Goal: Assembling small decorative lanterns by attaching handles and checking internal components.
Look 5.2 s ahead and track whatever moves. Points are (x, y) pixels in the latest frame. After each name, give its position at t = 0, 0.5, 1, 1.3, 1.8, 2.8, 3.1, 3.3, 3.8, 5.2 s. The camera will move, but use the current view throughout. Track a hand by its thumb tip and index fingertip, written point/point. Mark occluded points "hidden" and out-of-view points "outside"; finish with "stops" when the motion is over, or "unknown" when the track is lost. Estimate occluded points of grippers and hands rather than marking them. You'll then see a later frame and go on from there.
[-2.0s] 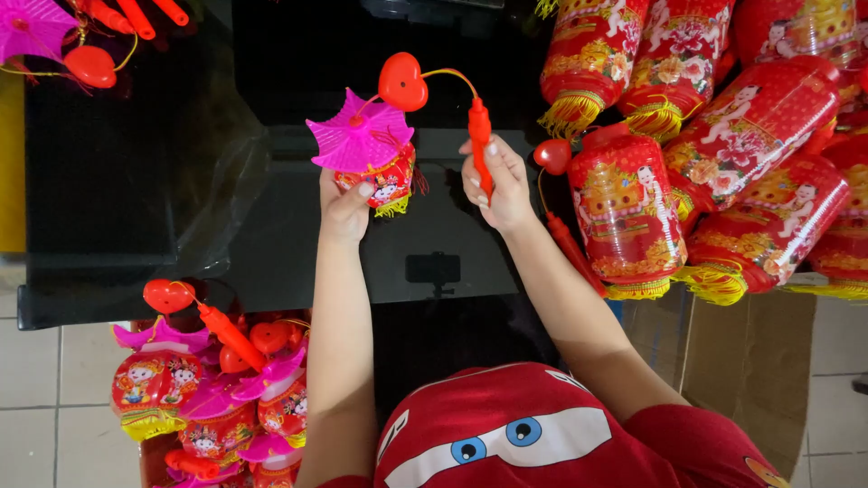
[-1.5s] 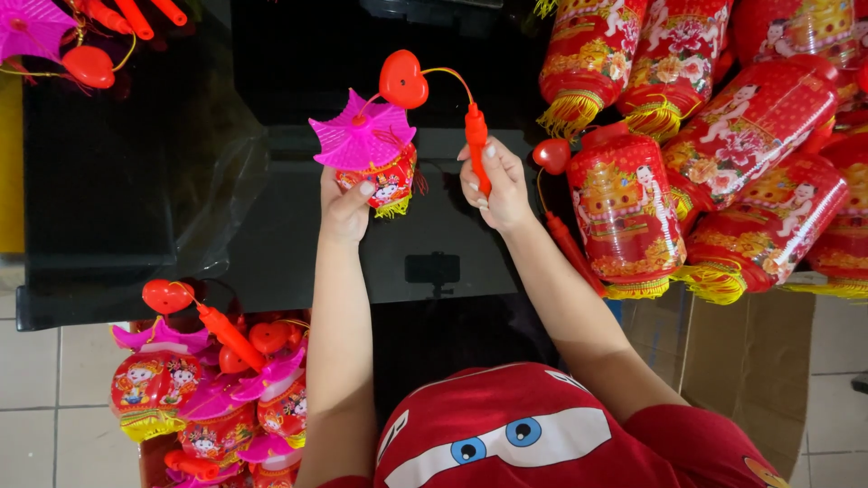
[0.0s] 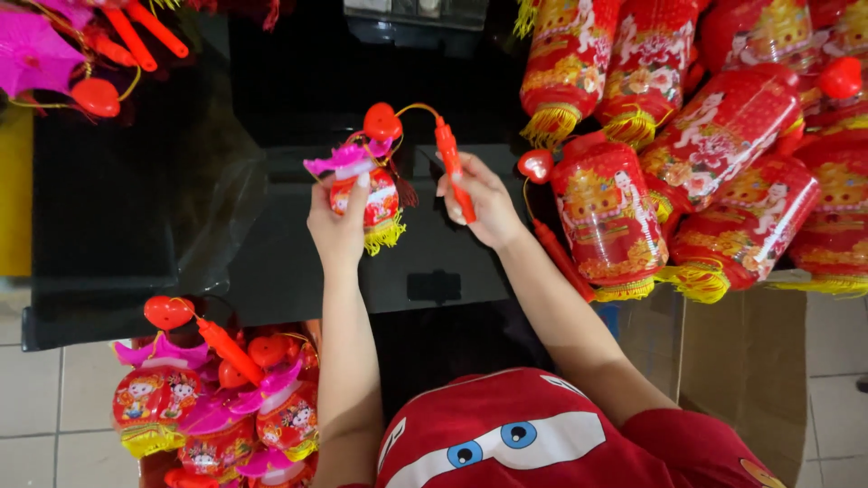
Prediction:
small red lantern with pink roof: (362, 194) (292, 197) stops
red plastic lantern handle: (454, 171) (437, 191) (442, 161) (420, 152) (423, 153) (428, 150) (433, 147) (431, 150) (439, 148) (412, 134)
left hand: (375, 180)/(354, 177) (441, 197)/(417, 154) (435, 150)/(439, 128) (426, 152)/(427, 128) (418, 153)/(417, 126) (418, 153)/(418, 129) (415, 151)/(416, 127) (419, 152)/(420, 129) (401, 137)/(413, 129) (379, 124)/(398, 127)
right hand: (456, 173)/(442, 158) (456, 190)/(438, 163) (479, 161)/(448, 174) (466, 171)/(449, 184) (476, 164)/(462, 184) (476, 160)/(462, 176) (465, 168)/(471, 159) (483, 160)/(465, 166) (464, 172)/(471, 159) (442, 146)/(441, 120)

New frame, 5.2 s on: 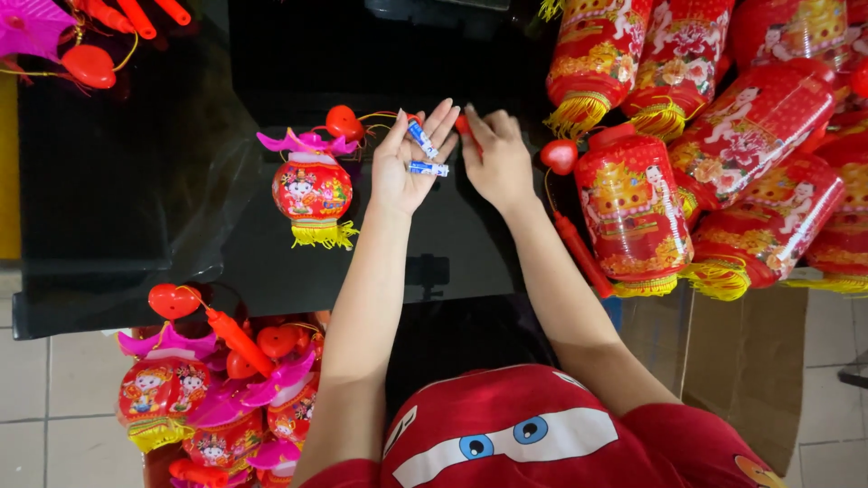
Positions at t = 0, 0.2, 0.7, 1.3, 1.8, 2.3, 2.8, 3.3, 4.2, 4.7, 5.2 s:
red plastic lantern handle: (462, 126) (469, 129) (487, 136) (487, 136) (486, 129) (510, 117) (493, 150) (493, 136) (483, 135) stops
blue and white battery: (422, 138) (420, 135) (425, 133) (484, 96) (492, 98) stops
blue and white battery: (429, 168) (426, 168) hidden hidden (517, 122) stops
left hand: (403, 110)/(424, 114) (409, 109)/(428, 112) (404, 110)/(429, 104) (427, 118)/(434, 99) (415, 115)/(419, 100) (421, 118)/(425, 106) (424, 121)/(430, 115) (424, 121)/(424, 107) stops
right hand: (466, 135)/(467, 108) (431, 151)/(441, 126) (432, 142)/(426, 114) (492, 107)/(488, 82) (472, 148)/(478, 126) (488, 140)/(490, 110) (458, 170)/(466, 164) (458, 156)/(463, 153) (466, 157)/(466, 143) (456, 161)/(465, 149) (447, 169)/(468, 150)

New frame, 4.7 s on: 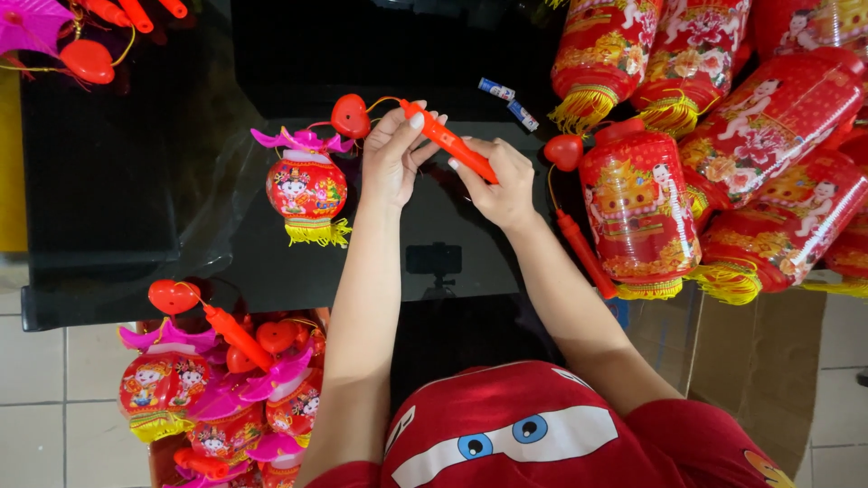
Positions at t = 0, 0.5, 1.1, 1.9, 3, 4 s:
small red lantern with pink roof: (305, 187) (305, 187) (305, 187) (305, 187) (304, 205) outside
red plastic lantern handle: (456, 146) (454, 145) (454, 141) (449, 137) (414, 195) (227, 457)
left hand: (420, 117)/(423, 104) (424, 121)/(420, 101) (428, 124)/(425, 101) (435, 129)/(430, 101) (348, 219)/(269, 180) outside
right hand: (454, 158)/(463, 146) (445, 166)/(466, 146) (461, 151)/(458, 145) (469, 144)/(457, 140) (442, 165)/(419, 162) (249, 469)/(281, 438)

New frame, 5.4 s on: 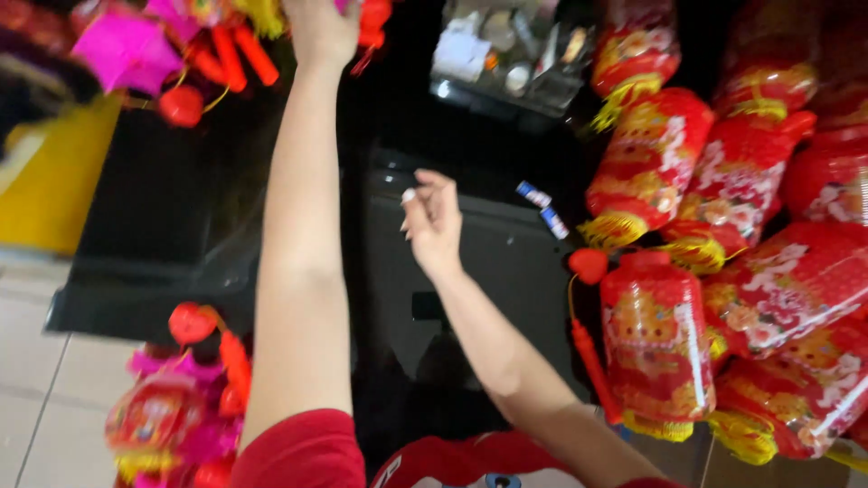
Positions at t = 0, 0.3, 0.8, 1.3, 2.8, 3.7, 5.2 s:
small red lantern with pink roof: hidden outside (340, 35) (420, 253) (520, 372) (524, 343) (445, 297)
red plastic lantern handle: hidden hidden hidden hidden (532, 400) hidden (498, 359)
right hand: (411, 193)/(420, 175) (408, 190)/(415, 173) (402, 203)/(456, 167) (411, 284)/(493, 247) (514, 358)/(523, 320) (521, 317)/(527, 284) (490, 376)/(518, 328)

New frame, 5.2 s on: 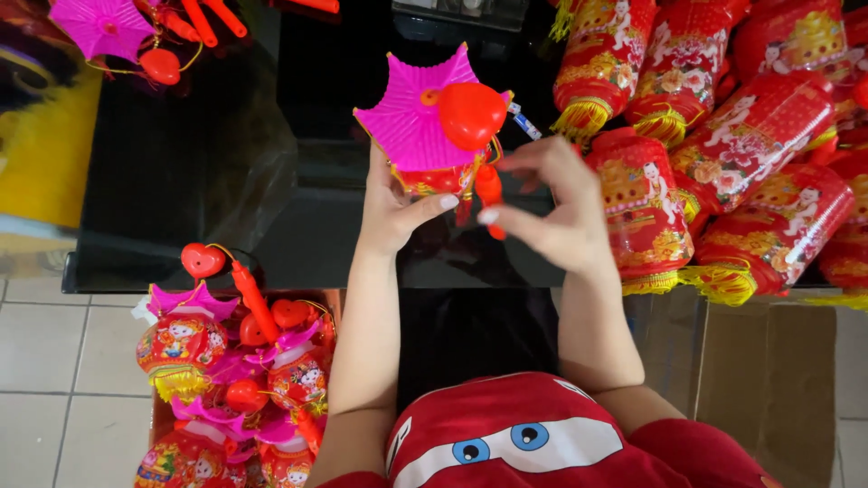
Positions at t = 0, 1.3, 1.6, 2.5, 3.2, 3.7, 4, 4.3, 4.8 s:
small red lantern with pink roof: (434, 146) (438, 144) (442, 149) (446, 148) (482, 164) (504, 149) (499, 155) (512, 148) (499, 146)
red plastic lantern handle: (490, 198) (555, 131) (561, 134) (557, 141) (560, 153) (580, 152) (579, 149) (592, 146) (579, 150)
left hand: (459, 199)/(409, 115) (450, 186)/(417, 134) (454, 193)/(421, 139) (449, 189)/(426, 129) (476, 232)/(430, 140) (473, 231)/(460, 197) (479, 211)/(467, 185) (462, 211)/(431, 158) (455, 206)/(446, 188)
right hand: (484, 207)/(503, 162) (555, 135)/(546, 113) (566, 136)/(546, 117) (560, 148)/(531, 132) (502, 198)/(517, 161) (523, 180)/(538, 153) (517, 185)/(534, 152) (523, 181)/(547, 144) (518, 184)/(537, 147)

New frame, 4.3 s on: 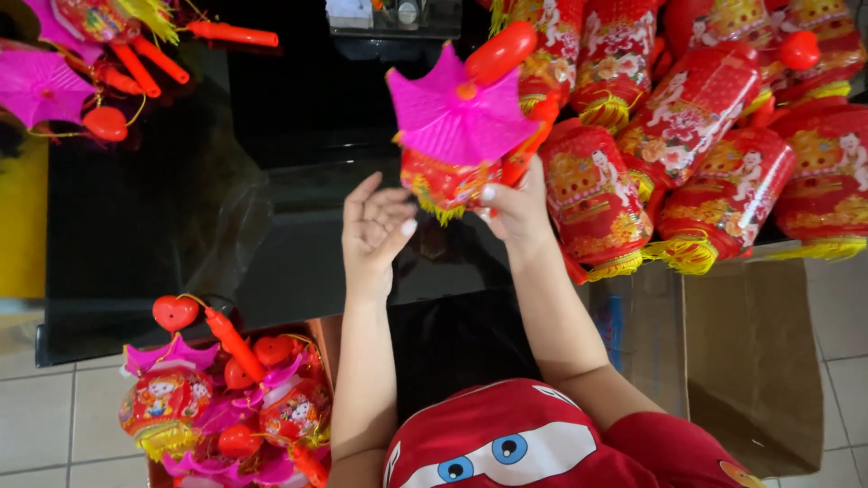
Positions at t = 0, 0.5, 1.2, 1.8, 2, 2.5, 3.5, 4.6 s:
small red lantern with pink roof: (454, 156) (443, 154) (440, 145) (439, 143) (437, 144) (371, 164) (292, 201) (292, 201)
red plastic lantern handle: (529, 142) (520, 147) (519, 143) (519, 136) (517, 137) (468, 155) (448, 179) (427, 161)
left hand: (418, 224)/(379, 176) (413, 218)/(402, 202) (387, 203)/(377, 187) (390, 199)/(381, 185) (372, 190)/(331, 155) (384, 189)/(352, 168) (438, 145)/(446, 139) (395, 151)/(400, 134)
right hand: (469, 186)/(487, 147) (467, 188)/(481, 150) (467, 180)/(477, 148) (469, 173)/(478, 142) (465, 175)/(474, 142) (472, 147)/(449, 144) (447, 167)/(430, 168) (459, 180)/(461, 157)

